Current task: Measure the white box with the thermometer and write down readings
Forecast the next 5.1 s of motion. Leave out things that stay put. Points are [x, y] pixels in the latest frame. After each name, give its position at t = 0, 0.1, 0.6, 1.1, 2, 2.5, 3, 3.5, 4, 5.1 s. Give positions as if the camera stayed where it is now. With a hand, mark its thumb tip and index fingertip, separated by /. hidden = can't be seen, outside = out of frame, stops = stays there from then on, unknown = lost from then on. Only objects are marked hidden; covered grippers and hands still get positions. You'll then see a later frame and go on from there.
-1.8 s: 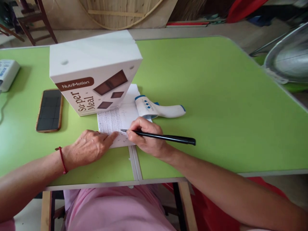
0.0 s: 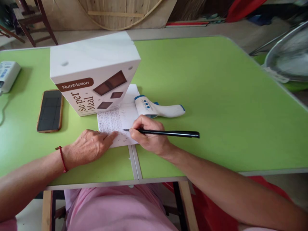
white NutriMotion box: [94, 77] [94, 77] [94, 77] [94, 77] [94, 77] [94, 77] [92, 80] [91, 82] [92, 80] [108, 95]
white and blue infrared thermometer: [157, 109] [157, 109] [157, 109] [157, 109] [157, 109] [157, 109] [157, 109] [157, 109] [149, 107] [121, 149]
black pen: [162, 133] [162, 133] [163, 132] [161, 133] [154, 141] [155, 143] [144, 138] [150, 155] stops
right hand: [129, 129]/[137, 133] [129, 130]/[136, 133] [130, 128]/[136, 133] [128, 130]/[135, 134] [139, 125]/[130, 122] [140, 132]/[137, 129] [136, 138]/[133, 137] [141, 125]/[142, 127] [150, 112]/[148, 102] [104, 152]/[106, 144]

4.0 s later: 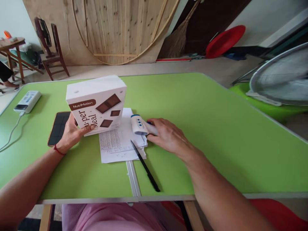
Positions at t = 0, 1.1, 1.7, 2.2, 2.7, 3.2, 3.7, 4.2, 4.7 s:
white NutriMotion box: [97, 105] [109, 117] [110, 117] [110, 117] [109, 120] [109, 120] [110, 119] [109, 121] [93, 102]
white and blue infrared thermometer: [145, 127] [119, 158] [120, 159] [120, 160] [155, 135] [158, 133] [164, 136] stops
black pen: [145, 166] [145, 166] [145, 166] [145, 166] [145, 166] [145, 166] [159, 145] hidden hidden
stack of written paper sheets: [121, 138] [121, 138] [121, 138] [121, 138] [121, 138] [121, 138] [121, 138] [121, 138] [121, 150]
left hand: [95, 127]/[86, 113] [102, 136]/[101, 126] [102, 136]/[101, 126] [102, 136]/[101, 124] [102, 135]/[102, 122] [102, 135]/[102, 121] [102, 135]/[101, 121] [101, 135]/[100, 120] [90, 124]/[90, 110]
right hand: [147, 132]/[145, 123] [105, 164]/[108, 157] [106, 163]/[109, 162] [106, 164]/[107, 159] [153, 143]/[149, 132] [162, 139]/[155, 128] [159, 143]/[151, 133] [123, 98]/[124, 101] unknown

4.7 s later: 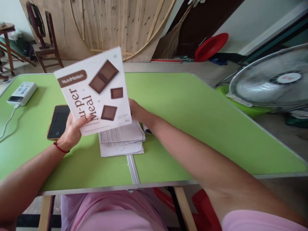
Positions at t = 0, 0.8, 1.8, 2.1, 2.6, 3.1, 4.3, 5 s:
white NutriMotion box: [96, 93] [95, 95] [112, 97] [117, 98] stops
black pen: hidden [133, 144] [136, 151] [134, 149] [152, 138] [146, 131] [139, 131] [139, 131]
stack of written paper sheets: [122, 151] [121, 161] [127, 170] [125, 170] stops
left hand: [94, 115]/[92, 103] [94, 115]/[84, 104] unknown

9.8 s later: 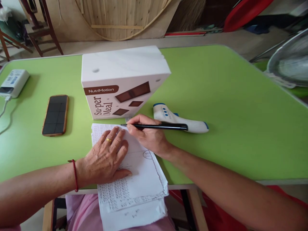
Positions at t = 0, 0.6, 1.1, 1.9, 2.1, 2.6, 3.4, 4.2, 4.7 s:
white NutriMotion box: [122, 83] [122, 83] [119, 87] [107, 90] [115, 97] [117, 97] [119, 95] stops
white and blue infrared thermometer: [178, 120] [178, 120] [178, 120] [178, 120] [178, 120] [167, 117] [135, 143] stops
black pen: [155, 126] [183, 150] [151, 151] [151, 137] [150, 141] stops
left hand: [132, 175]/[126, 146] [131, 161]/[123, 144] [107, 113]/[96, 95] [94, 109]/[89, 103] [98, 113]/[92, 101] [107, 115]/[99, 103] stops
right hand: [128, 123]/[128, 126] [139, 135]/[131, 131] [127, 152]/[128, 143] [155, 126]/[143, 127] [151, 127]/[142, 131] [178, 125]/[174, 121] [126, 153]/[123, 150] [128, 155]/[123, 157] [128, 154]/[124, 155]

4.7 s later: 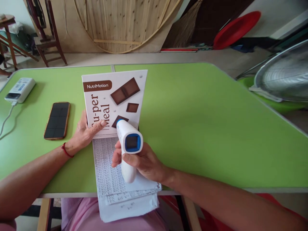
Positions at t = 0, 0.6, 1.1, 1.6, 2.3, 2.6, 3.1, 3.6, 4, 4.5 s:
white NutriMotion box: [114, 103] [115, 104] [117, 107] [121, 108] [113, 96] [115, 94] stops
white and blue infrared thermometer: [129, 147] [129, 146] [165, 118] [165, 119] stops
black pen: [140, 147] [140, 147] [140, 147] [140, 147] [137, 144] [133, 146] [188, 142] [155, 131] [147, 134] [145, 134]
left hand: [106, 121]/[98, 112] [109, 125]/[102, 113] [109, 134]/[110, 120] [109, 139]/[110, 124] [101, 120]/[97, 111] [104, 128]/[94, 124] [116, 156]/[112, 142] [117, 157]/[115, 141] stops
right hand: [121, 156]/[118, 158] [119, 159]/[122, 156] [165, 128]/[159, 118] unknown

